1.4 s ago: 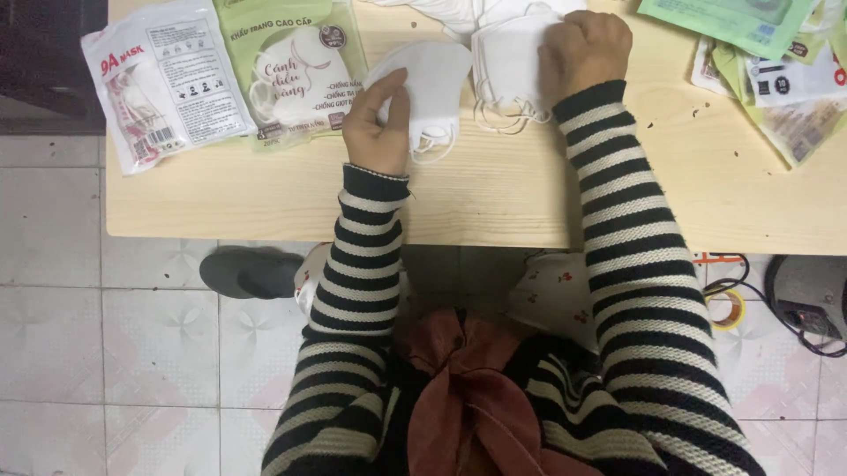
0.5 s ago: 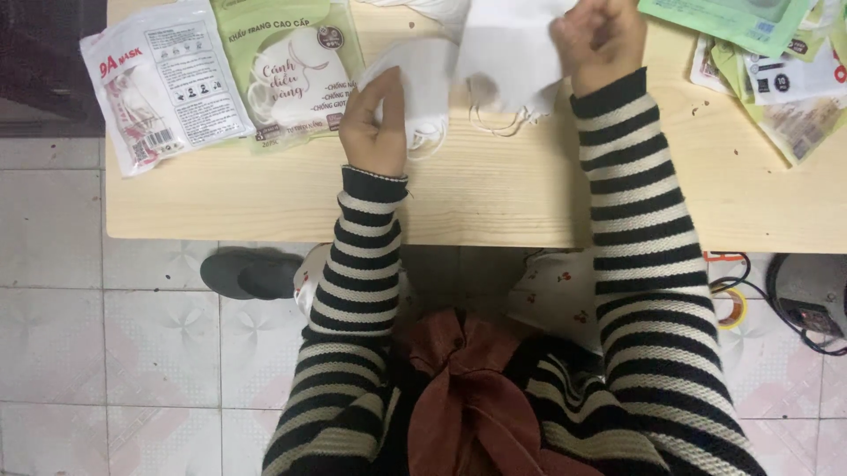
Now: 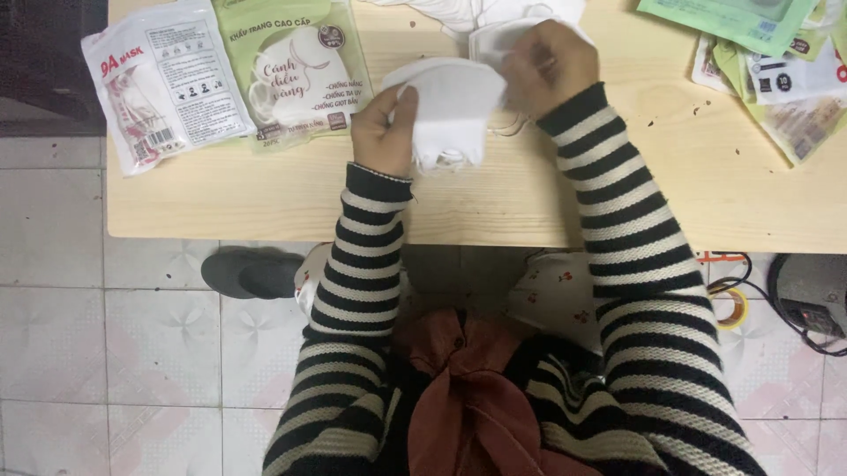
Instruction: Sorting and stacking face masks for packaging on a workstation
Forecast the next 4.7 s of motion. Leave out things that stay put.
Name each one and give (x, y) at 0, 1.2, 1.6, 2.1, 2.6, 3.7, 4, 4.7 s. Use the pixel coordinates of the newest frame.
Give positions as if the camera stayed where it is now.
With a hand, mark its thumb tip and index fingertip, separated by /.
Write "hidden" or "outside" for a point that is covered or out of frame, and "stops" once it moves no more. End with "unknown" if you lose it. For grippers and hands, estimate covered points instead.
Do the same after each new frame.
stack of white face masks: (439, 108) (425, 94) (434, 108) (451, 127) (456, 118) (437, 116) (452, 121) (453, 125)
white face mask: hidden (518, 54) (513, 93) (480, 132) hidden hidden hidden hidden
white face mask: hidden hidden hidden (516, 51) (516, 51) (492, 111) (478, 118) hidden
left hand: (410, 92)/(420, 82) (392, 89)/(396, 76) (408, 93)/(413, 96) (439, 104)/(450, 97) (429, 101)/(435, 91) (416, 94)/(431, 89) (423, 96)/(443, 95) (422, 96)/(441, 98)
right hand: (493, 59)/(514, 55) (553, 37)/(560, 34) (518, 66)/(519, 67) (474, 108)/(490, 111) (521, 70)/(549, 20) (508, 77)/(513, 66) (492, 87)/(499, 74) (470, 86)/(465, 86)

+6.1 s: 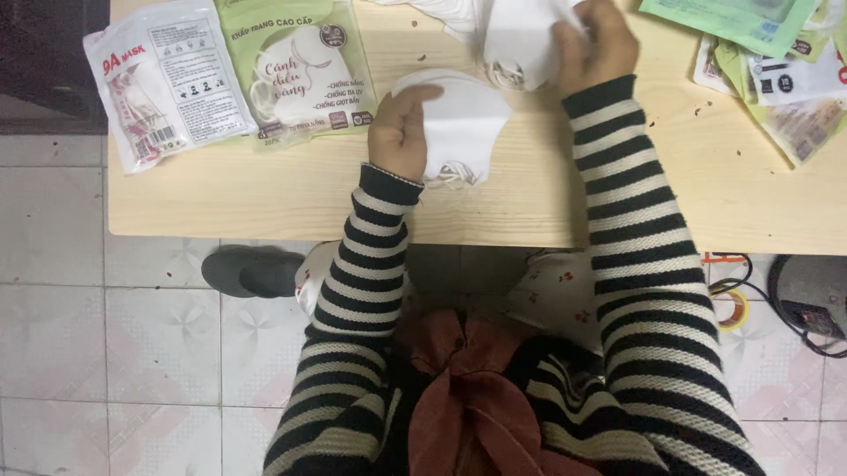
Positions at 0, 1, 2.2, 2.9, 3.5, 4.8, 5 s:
white face mask: (529, 34) (497, 100) hidden hidden hidden hidden hidden
white face mask: hidden hidden (547, 50) (488, 124) hidden hidden hidden
white face mask: hidden hidden hidden hidden (533, 51) (478, 122) (477, 116)
left hand: (411, 106)/(434, 91) (432, 98)/(436, 89) (427, 100)/(433, 86) (441, 101)/(456, 89) (423, 95)/(440, 84) (435, 100)/(443, 87) (425, 98)/(436, 83)
right hand: (565, 21)/(572, 20) (524, 54)/(522, 62) (576, 13)/(582, 14) (488, 91)/(495, 89) (537, 74)/(586, 12) (485, 94)/(493, 89) (531, 46)/(532, 57)

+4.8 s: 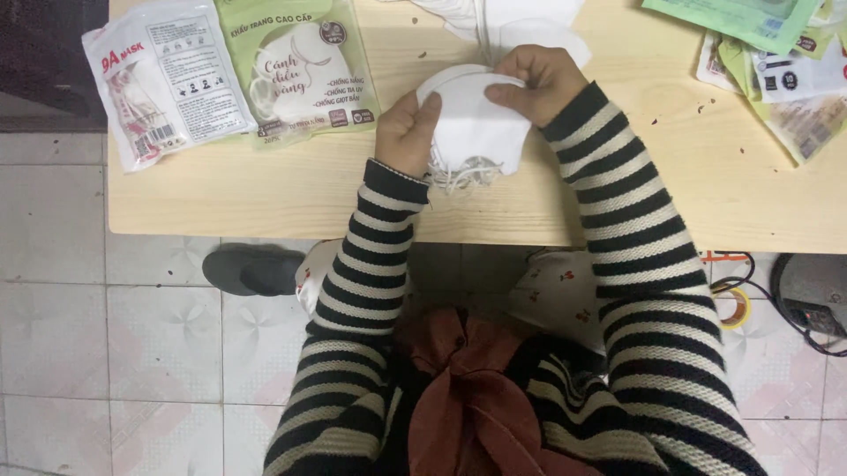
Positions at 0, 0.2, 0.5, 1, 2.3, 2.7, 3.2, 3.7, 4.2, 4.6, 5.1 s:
white face mask: hidden hidden hidden hidden (524, 17) (546, 15) (482, 111) hidden hidden hidden hidden
white face mask: hidden hidden hidden hidden hidden hidden hidden (529, 22) (528, 27) (547, 32) (490, 100)
left hand: (436, 96)/(444, 83) (426, 94)/(437, 79) (427, 94)/(437, 79) (416, 92)/(430, 82) (440, 103)/(449, 87) (441, 115)/(456, 108) (444, 95)/(442, 89) (443, 100)/(456, 94) (443, 98)/(448, 96) (432, 98)/(438, 88) (415, 86)/(440, 96)
right hand: (486, 90)/(495, 86) (533, 41)/(534, 52) (533, 71)/(577, 13) outside (524, 36)/outside outside/(598, 3) (514, 91)/(526, 96) (539, 25)/outside (577, 11)/(580, 22) (603, 3)/(615, 10) (537, 75)/(542, 74)

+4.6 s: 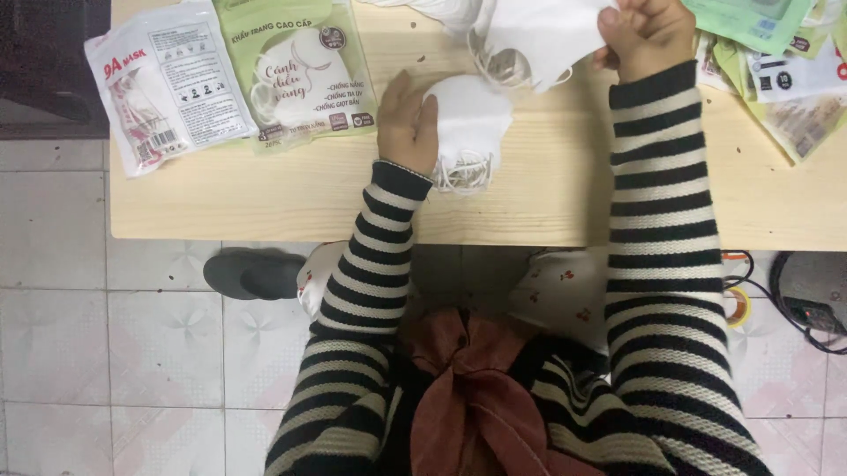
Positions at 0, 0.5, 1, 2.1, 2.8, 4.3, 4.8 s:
stack of white face masks: (468, 127) (453, 129) (466, 128) (448, 112) (437, 109) (456, 119) (459, 120)
white face mask: (543, 34) (487, 102) (479, 114) hidden hidden hidden hidden
white face mask: hidden hidden hidden hidden (527, 21) (465, 97) (467, 106)
left hand: (429, 100)/(436, 91) (413, 89)/(438, 98) (430, 96)/(444, 78) (397, 84)/(406, 69) (373, 86)/(375, 65) (406, 88)/(422, 69) (401, 82)/(423, 73)
right hand: (597, 6)/(609, 12) (533, 77)/(538, 75) (517, 90)/(520, 87) (558, 16)/(561, 22) (578, 2)/(583, 7) (514, 60)/(516, 57) (513, 72)/(515, 82)

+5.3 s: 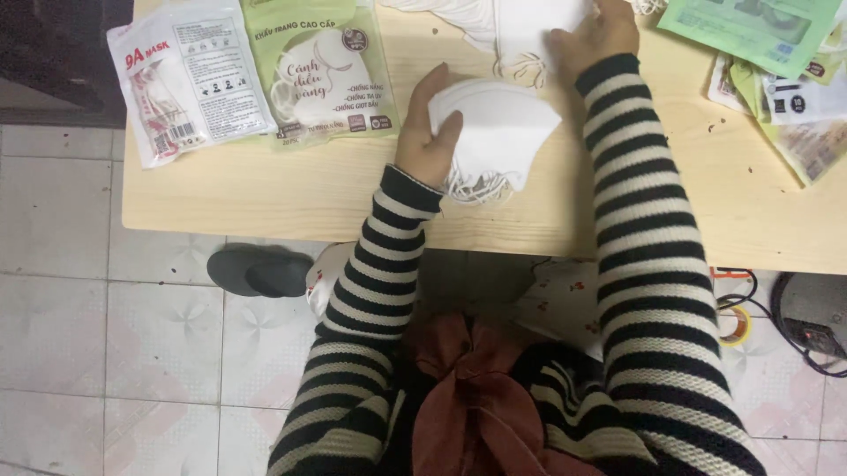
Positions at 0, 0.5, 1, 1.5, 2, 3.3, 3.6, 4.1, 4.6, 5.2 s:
stack of white face masks: (495, 132) (489, 137) (484, 137) (495, 128) (471, 119) (479, 135) (490, 120) (535, 37) hidden hidden
small bunch of white face masks: (529, 26) (553, 28) (513, 109) (501, 115) (542, 91) (407, 65) (399, 69) (433, 88) (433, 89) (462, 134)
small bunch of white face masks: hidden hidden hidden hidden hidden hidden hidden hidden (548, 84) (496, 137)
left hand: (455, 113)/(439, 68) (446, 125)/(469, 110) (444, 84)/(453, 78) (450, 93)/(465, 88) (423, 91)/(433, 73) (367, 77)/(392, 43) (350, 77)/(364, 48) (376, 78)/(390, 58) (397, 87)/(409, 71) (449, 100)/(472, 91)
right hand: (553, 28)/outside (593, 4)/(612, 13) (554, 82)/(555, 97) (542, 89)/(542, 102) (584, 70)/(577, 79) (473, 141)/(488, 74) (495, 115)/(509, 65) (564, 29)/outside (565, 60)/(572, 43) (509, 109)/(508, 98)

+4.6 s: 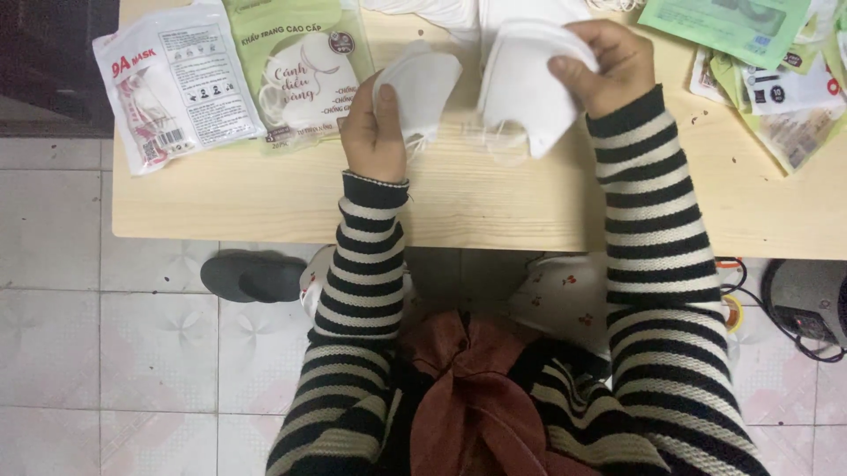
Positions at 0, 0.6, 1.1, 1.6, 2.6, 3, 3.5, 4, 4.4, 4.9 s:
small bunch of white face masks: (418, 90) (449, 133) (469, 135) (473, 139) (475, 131) (472, 131) (446, 118) (440, 123) (458, 129) (467, 124)
small bunch of white face masks: (532, 82) (484, 136) hidden hidden hidden hidden hidden hidden hidden hidden
small bunch of white face masks: hidden (527, 37) (527, 37) (527, 37) (527, 37) (527, 37) (543, 58) (490, 113) (482, 103) (474, 116)
left hand: (382, 89)/(394, 73) (435, 100)/(457, 91) (437, 99)/(457, 90) (438, 100)/(456, 94) (450, 112)/(457, 93) (445, 112)/(453, 92) (422, 102)/(430, 84) (423, 95)/(436, 77) (425, 98)/(437, 86) (422, 83)/(439, 79)
right hand: (548, 58)/(554, 41) (495, 108)/(494, 97) (484, 102)/(490, 77) (486, 117)/(496, 107) (528, 55)/(531, 61) (526, 55)/(570, 11) (579, 12)/(582, 13) (513, 81)/(517, 84) (513, 71)/(507, 69) (494, 90)/(490, 99)

